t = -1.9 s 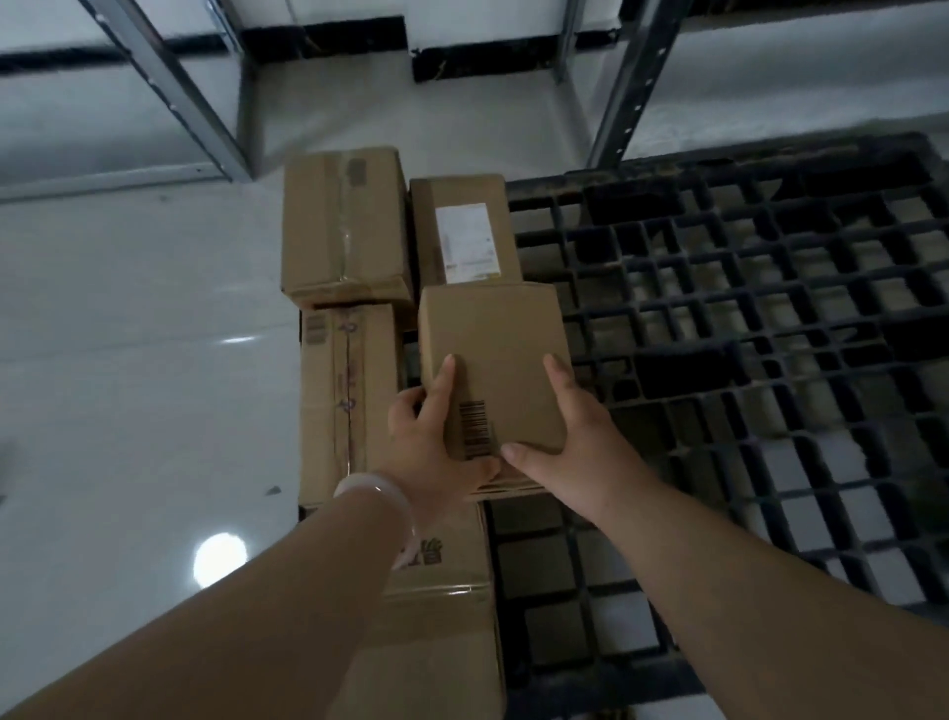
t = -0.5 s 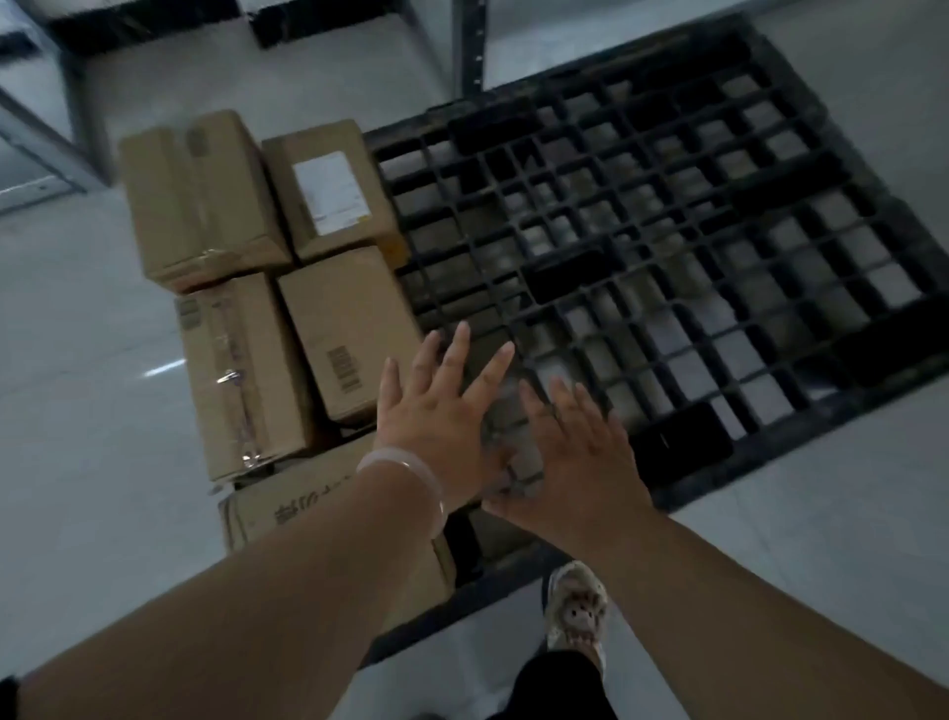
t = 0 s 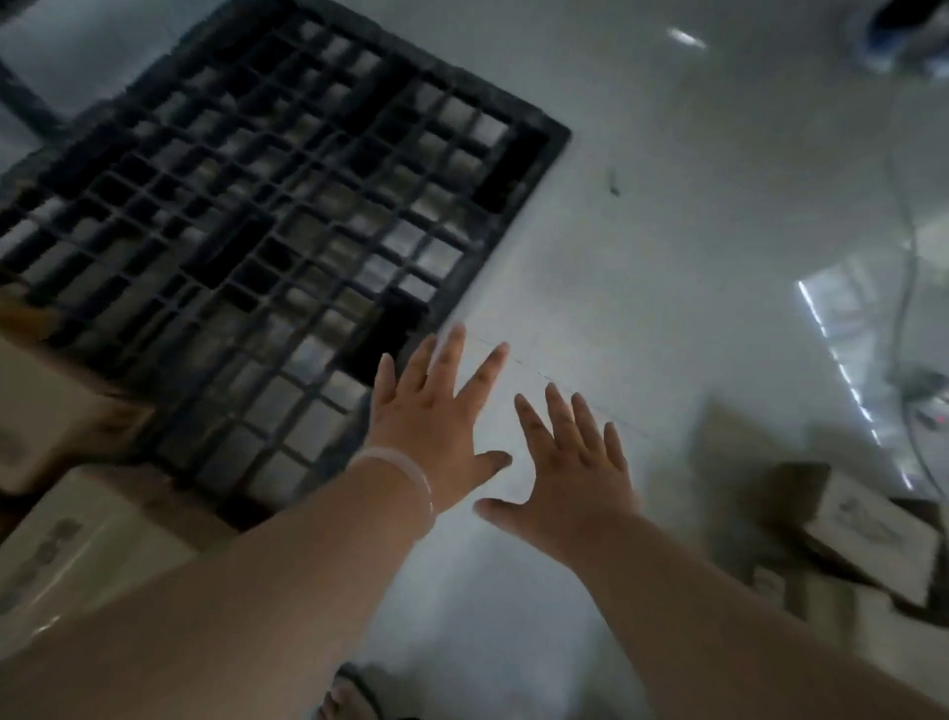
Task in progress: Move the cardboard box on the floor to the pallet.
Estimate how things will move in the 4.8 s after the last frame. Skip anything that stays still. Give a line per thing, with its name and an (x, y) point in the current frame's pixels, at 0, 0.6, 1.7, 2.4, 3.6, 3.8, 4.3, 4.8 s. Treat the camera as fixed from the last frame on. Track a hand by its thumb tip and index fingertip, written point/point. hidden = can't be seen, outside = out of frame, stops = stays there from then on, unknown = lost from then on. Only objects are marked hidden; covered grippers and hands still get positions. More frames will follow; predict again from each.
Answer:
small cardboard box with brown tape strip: hidden outside (862, 627) (727, 466) (143, 414) (160, 430) (143, 434) (145, 438)
left hand: (514, 442)/(499, 332) outside (828, 645)/(843, 570) (719, 540)/(716, 413) (193, 442)/(95, 426) (189, 457)/(115, 445) (175, 488)/(111, 450) (183, 476)/(115, 437)
right hand: (475, 489)/(523, 382) outside (841, 644)/(899, 611) (716, 537)/(751, 388) (181, 444)/(130, 348) (191, 462)/(145, 371) (193, 473)/(137, 384) (196, 475)/(126, 388)

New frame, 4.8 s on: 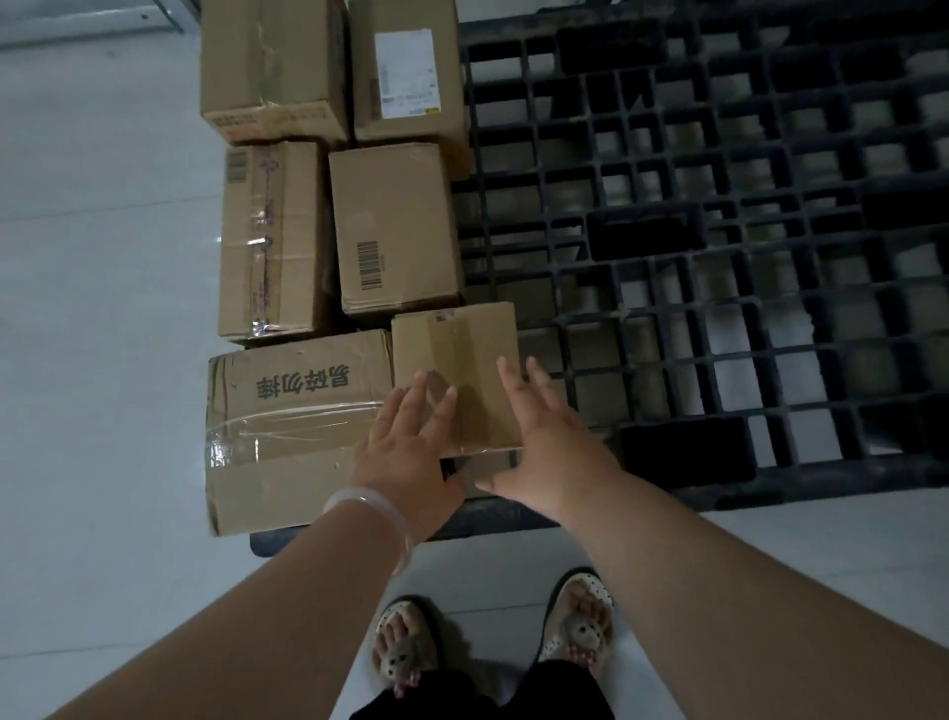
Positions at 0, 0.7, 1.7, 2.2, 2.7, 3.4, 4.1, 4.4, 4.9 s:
left hand: (464, 464)/(452, 376) outside outside outside outside unknown
right hand: (474, 478)/(501, 350) outside outside outside outside unknown

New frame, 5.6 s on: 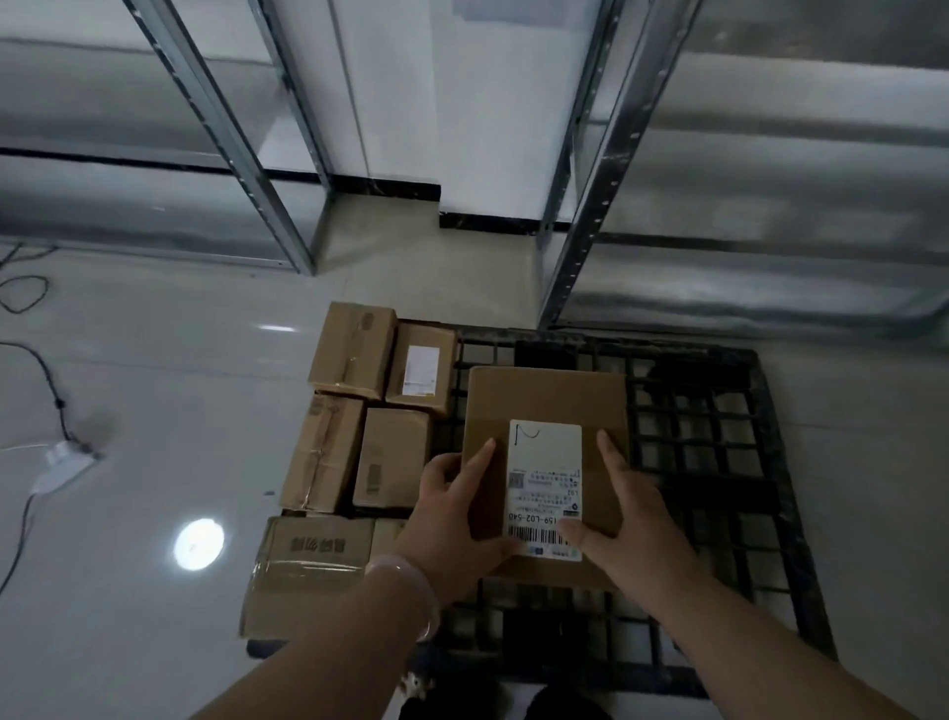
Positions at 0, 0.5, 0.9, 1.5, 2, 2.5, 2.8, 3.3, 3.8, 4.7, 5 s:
cardboard box with pen-marked white shipping label: (544, 475) (505, 417) (496, 418) (486, 383) (484, 373) (485, 368) (485, 368) (485, 368) hidden hidden hidden
left hand: (515, 545)/(487, 438) (487, 452)/(470, 399) (481, 442)/(468, 404) (483, 438)/(476, 402) (480, 435)/(474, 397) (481, 435)/(471, 395) (459, 436)/(433, 390) outside unknown
right hand: (554, 519)/(612, 427) (509, 440)/(538, 391) (497, 443)/(520, 400) (497, 441)/(502, 397) (495, 443)/(501, 400) (485, 452)/(495, 398) (469, 460)/(471, 387) outside unknown

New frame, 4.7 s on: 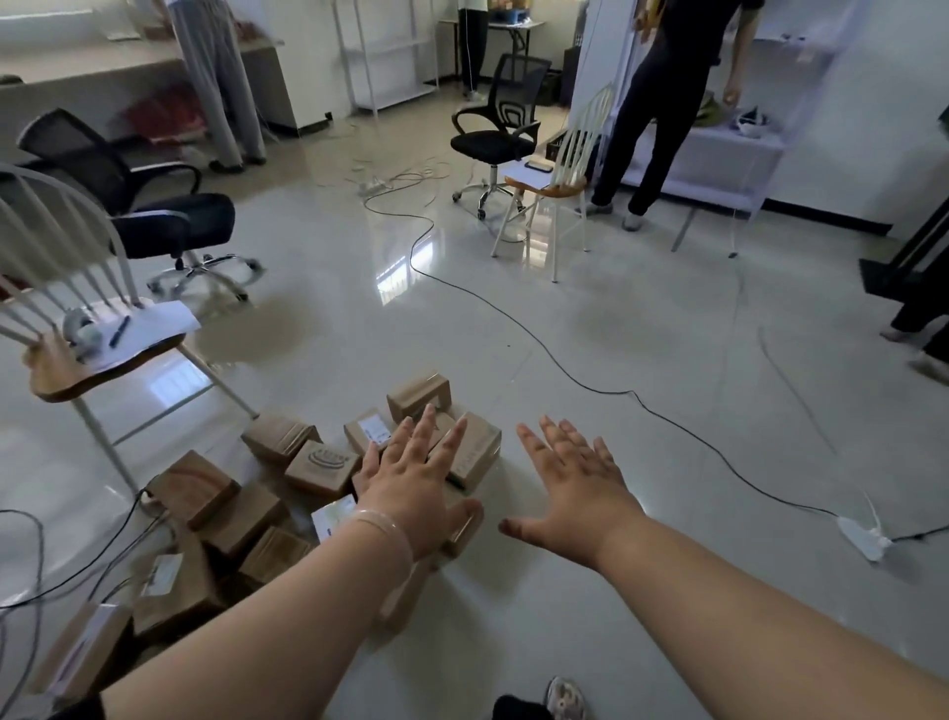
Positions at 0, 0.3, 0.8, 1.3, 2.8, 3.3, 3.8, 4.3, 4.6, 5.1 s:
cardboard box with blue OSM lettering: (472, 450) (472, 450) (472, 450) (472, 450) (492, 449) (532, 395) (669, 409) outside outside outside
left hand: (480, 491)/(460, 409) (528, 422)/(502, 360) (486, 388)/(464, 340) (475, 385)/(466, 349) (485, 462)/(482, 432) (522, 412)/(522, 373) (641, 421)/(663, 370) outside outside outside
right hand: (499, 512)/(524, 414) (550, 431)/(560, 355) (513, 386)/(522, 333) (502, 385)/(521, 355) (489, 463)/(510, 435) (527, 412)/(555, 380) (651, 426)/(722, 396) outside unknown

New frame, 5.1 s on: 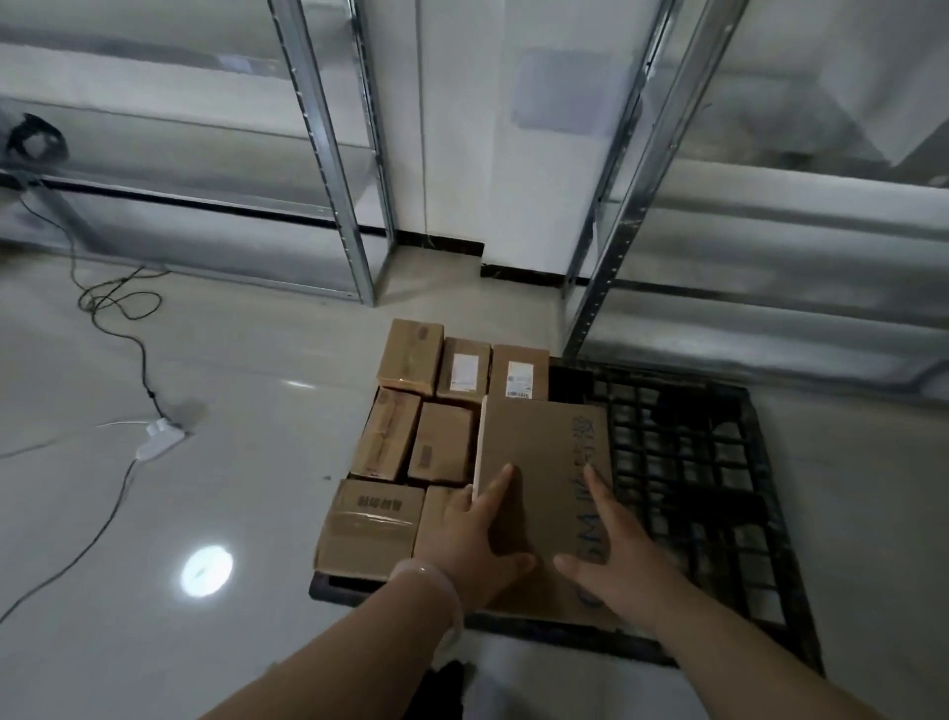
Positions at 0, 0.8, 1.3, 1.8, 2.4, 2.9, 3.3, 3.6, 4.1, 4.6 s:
cardboard box with blue OSM lettering: (544, 502) (518, 443) (508, 443) (504, 438) (499, 447) stops
left hand: (531, 557)/(509, 457) (507, 472)/(493, 439) (495, 470)/(486, 438) (486, 473)/(478, 440) (404, 551)/(388, 514) (407, 546)/(395, 505) (406, 535)/(379, 500) (434, 531)/(403, 494) (471, 527)/(456, 487) (483, 516)/(473, 475)
right hand: (552, 554)/(589, 461) (523, 464)/(538, 426) (514, 464)/(527, 429) (510, 467)/(525, 436) (447, 557)/(441, 506) (431, 552)/(438, 503) (426, 535)/(431, 481) (442, 534)/(447, 475) (487, 498)/(485, 461) (488, 488)/(484, 463)

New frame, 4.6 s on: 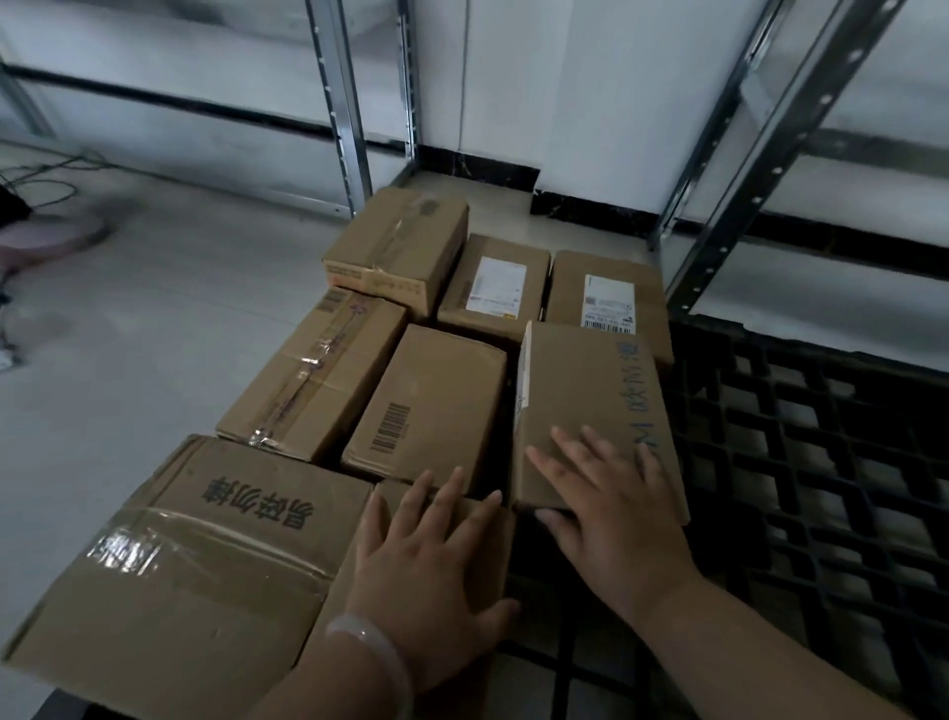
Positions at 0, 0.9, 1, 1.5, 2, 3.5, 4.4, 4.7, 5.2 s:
left hand: (520, 600)/(502, 475) (513, 597)/(481, 466) (509, 592)/(478, 468) (342, 559)/(301, 481) (352, 557)/(317, 480) unknown
right hand: (536, 521)/(530, 454) (483, 482)/(490, 417) (482, 488)/(490, 418) (469, 502)/(492, 419) (466, 505)/(485, 420) unknown

